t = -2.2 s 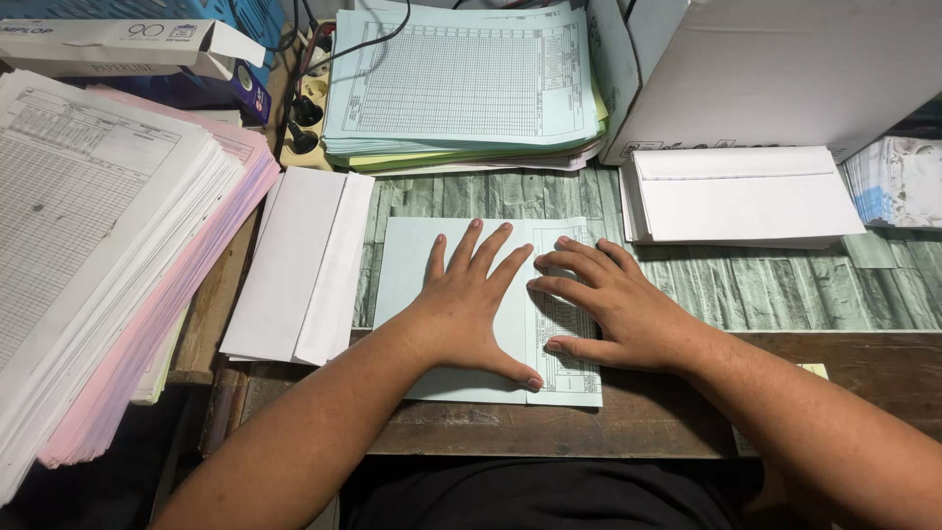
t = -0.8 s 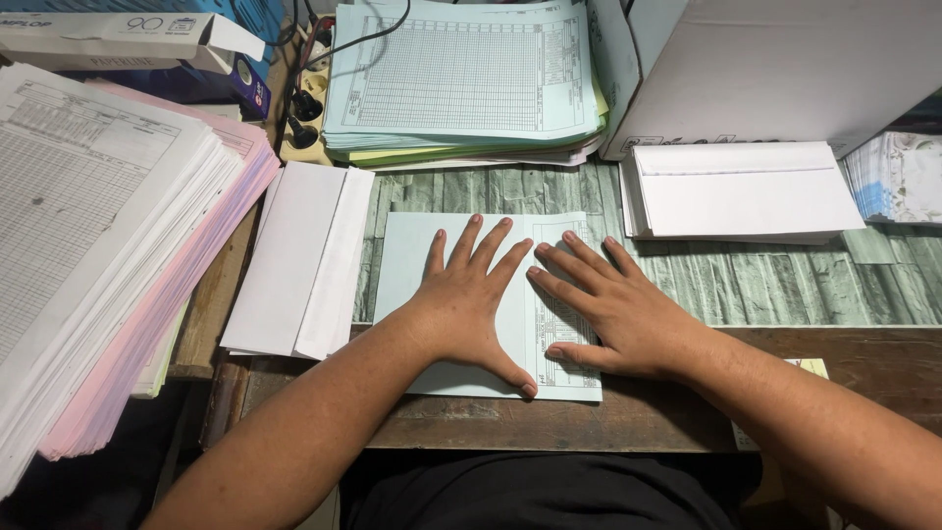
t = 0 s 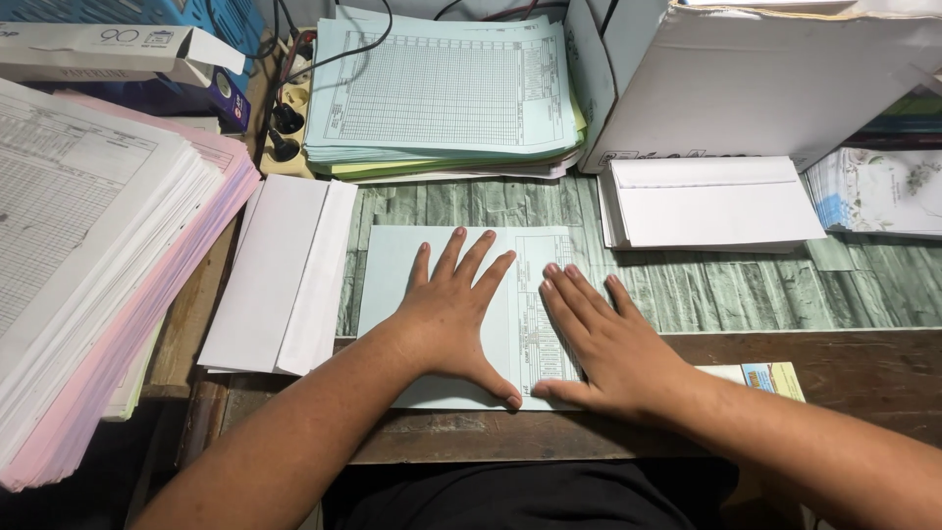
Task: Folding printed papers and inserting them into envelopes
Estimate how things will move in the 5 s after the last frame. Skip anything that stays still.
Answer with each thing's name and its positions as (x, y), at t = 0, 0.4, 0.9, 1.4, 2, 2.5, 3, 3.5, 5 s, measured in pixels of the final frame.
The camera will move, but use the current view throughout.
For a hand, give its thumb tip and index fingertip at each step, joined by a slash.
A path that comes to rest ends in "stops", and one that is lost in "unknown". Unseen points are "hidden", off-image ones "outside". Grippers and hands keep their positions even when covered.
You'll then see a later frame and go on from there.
light blue printed form: (471, 318) (470, 317) (472, 317) (470, 318) (472, 318) (475, 316) (541, 162) (529, 281) (492, 307)
left hand: (530, 412)/(509, 257) (515, 413)/(510, 251) (517, 413)/(510, 252) (516, 415)/(510, 252) (529, 412)/(508, 257) (530, 408)/(514, 239) (471, 266)/(397, 140) (501, 297)/(500, 255) (496, 326)/(492, 246)
right hand: (531, 394)/(542, 287) (610, 515)/(597, 444) (516, 307)/(545, 230) (594, 479)/(564, 394) (534, 330)/(552, 264) (549, 284)/(588, 186) (616, 243)/(635, 218) (589, 307)/(573, 298) (531, 325)/(527, 274)

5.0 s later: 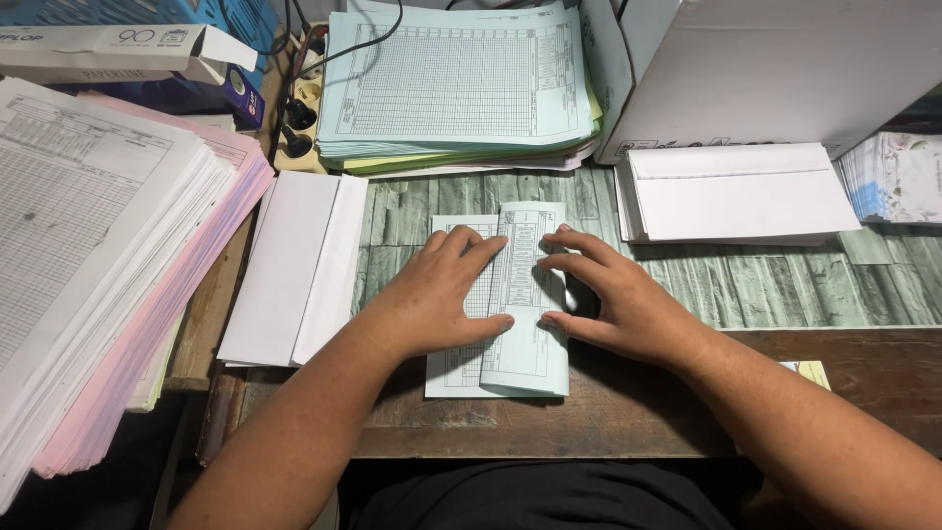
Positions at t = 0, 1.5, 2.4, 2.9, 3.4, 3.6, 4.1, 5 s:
left hand: (507, 322)/(503, 241) (505, 343)/(499, 249) (508, 347)/(496, 249) (508, 346)/(496, 250) (507, 347)/(495, 249) (508, 347)/(496, 249) (512, 356)/(496, 244) (517, 404)/(506, 232)
right hand: (543, 321)/(539, 269) (551, 344)/(547, 272) (558, 346)/(548, 268) (555, 347)/(548, 268) (545, 394)/(543, 259) (534, 339)/(545, 239) (602, 509)/(564, 409) (542, 311)/(551, 218)

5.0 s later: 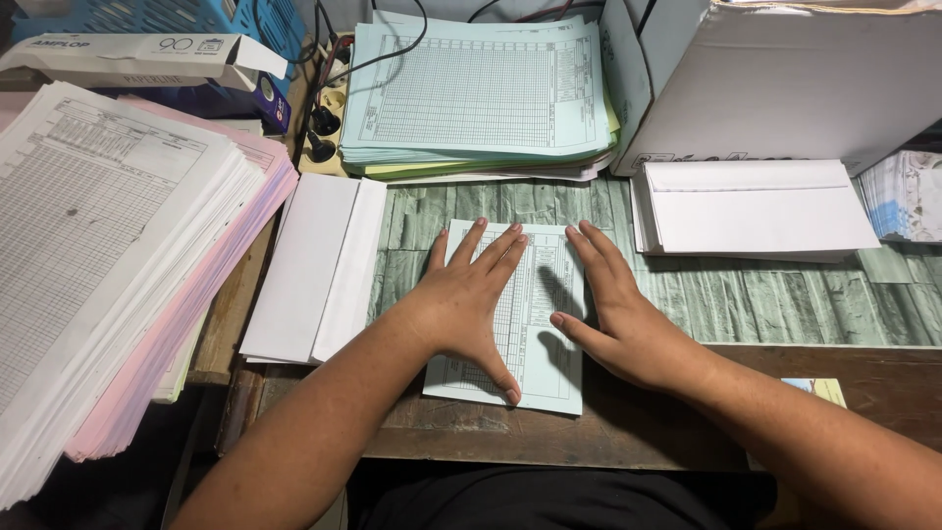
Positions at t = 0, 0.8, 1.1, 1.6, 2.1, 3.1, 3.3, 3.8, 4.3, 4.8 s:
light blue printed form: (508, 315) (608, 195) (535, 291) (531, 297) (544, 303) (544, 310) stops
left hand: (529, 409)/(522, 240) (493, 228)/(484, 183) (503, 229)/(483, 223) (517, 271)/(499, 246) (545, 315)/(553, 253) (544, 328)/(551, 280) (545, 329)/(552, 281) (544, 331)/(552, 280) (543, 332)/(553, 276) (531, 405)/(505, 246)
right hand: (556, 318)/(567, 227) (633, 258)/(642, 237) (603, 308)/(596, 303) (573, 328)/(569, 279) (581, 349)/(563, 292) (578, 360)/(570, 257) (577, 362)/(570, 257) (581, 372)/(566, 245) (551, 358)/(547, 253) (549, 365)/(551, 260)

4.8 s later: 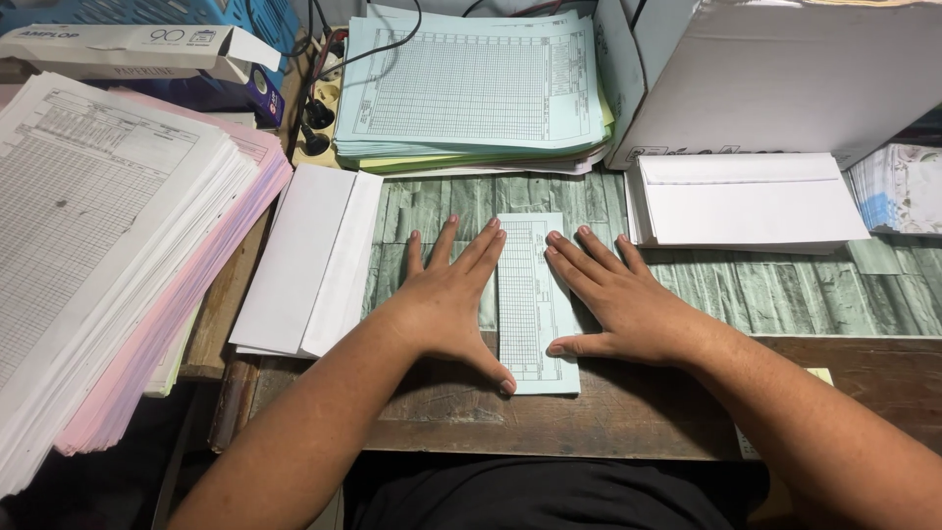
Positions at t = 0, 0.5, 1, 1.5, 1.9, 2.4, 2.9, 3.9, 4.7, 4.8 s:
light blue printed form: (536, 303) (536, 303) (535, 305) (537, 303) (538, 304) (541, 301) (559, 315) (554, 331) (599, 371) (599, 371)
white envelope: (749, 197) (749, 197) (749, 197) (749, 197) (749, 197) (749, 197) (742, 189) (605, 257) (584, 296) (594, 288)
left hand: (526, 395)/(499, 239) (593, 380)/(568, 236) (573, 324)/(503, 222) (528, 390)/(514, 238) (543, 381)/(518, 232) (545, 331)/(525, 248) (567, 349)/(561, 271) (575, 356)/(567, 245) (540, 250)/(545, 279) (561, 295)/(548, 296)
right hand: (544, 357)/(546, 253) (546, 356)/(546, 256) (544, 353)/(546, 254) (544, 353)/(547, 253) (546, 352)/(544, 250) (673, 258)/(673, 210) (731, 244)/(719, 223) (618, 301)/(623, 292) (593, 332)/(606, 209) (597, 308)/(599, 203)

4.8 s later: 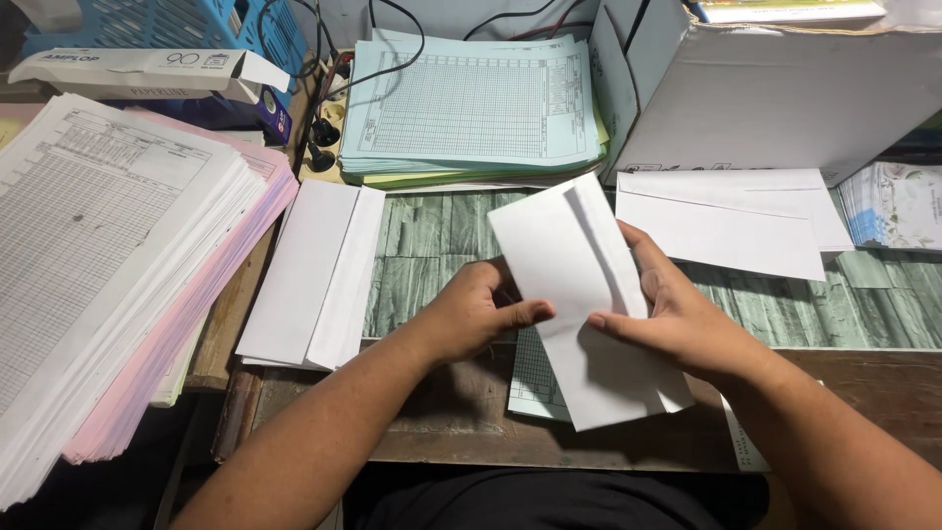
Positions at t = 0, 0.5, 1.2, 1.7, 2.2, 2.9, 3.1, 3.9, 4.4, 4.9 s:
light blue printed form: (537, 375) (537, 375) (537, 375) (537, 375) (594, 341) (609, 335) (622, 335) (692, 261) (614, 253) (594, 278)
white envelope: (589, 302) (567, 259) (551, 289) (554, 278) (523, 271) (517, 273) (516, 271) (505, 257) (509, 255) (515, 255)
left hand: (557, 308)/(545, 310) (528, 249)/(535, 249) (555, 324)/(507, 200) (537, 322)/(514, 190) (512, 296)/(474, 180) (510, 292)/(488, 190) (509, 288)/(485, 190) (520, 273)/(459, 186) (523, 282)/(466, 184) (530, 293)/(475, 180)
right hand: (592, 322)/(594, 219) (610, 273)/(604, 227) (562, 302)/(555, 284) (569, 295)/(564, 287) (609, 313)/(566, 298) (605, 350)/(571, 318) (613, 345)/(583, 325) (715, 272)/(614, 203) (622, 258)/(607, 254) (605, 276)/(593, 279)

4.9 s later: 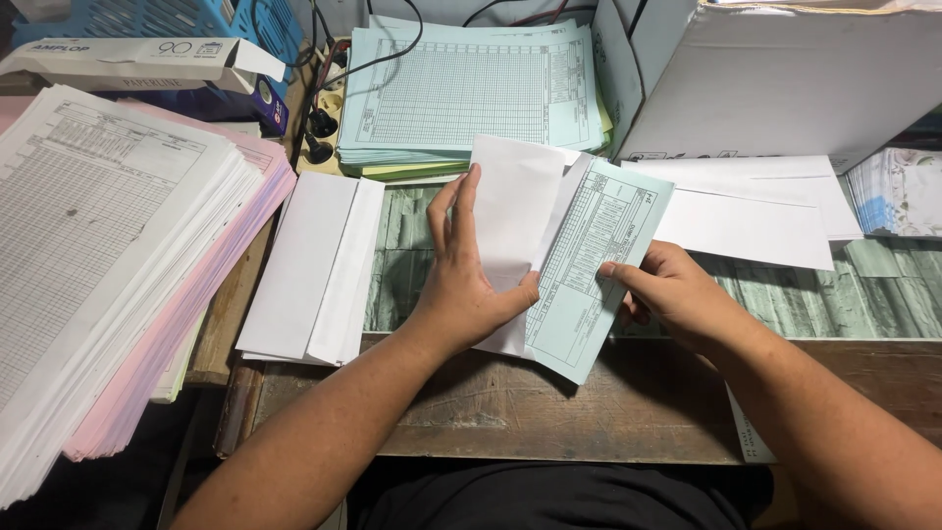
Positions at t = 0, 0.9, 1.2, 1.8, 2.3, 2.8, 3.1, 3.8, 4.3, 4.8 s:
white envelope: (515, 246) (536, 249) (535, 267) (564, 286) (542, 262) (534, 257) (474, 241) (338, 251) (334, 272) (323, 271)
left hand: (531, 285)/(474, 169) (565, 307)/(491, 172) (521, 251)/(490, 186) (560, 304)/(534, 205) (522, 268)/(496, 189) (569, 321)/(496, 184) (489, 305)/(468, 181) (380, 283)/(308, 238) (374, 282)/(290, 234) (370, 283)/(289, 227)
right hand: (607, 266)/(595, 269) (598, 272)/(596, 246) (605, 265)/(592, 247) (594, 265)/(571, 262) (619, 248)/(614, 229) (603, 289)/(559, 257) (585, 327)/(540, 254) (576, 301)/(539, 250) (567, 311)/(537, 263) (531, 268)/(518, 222)

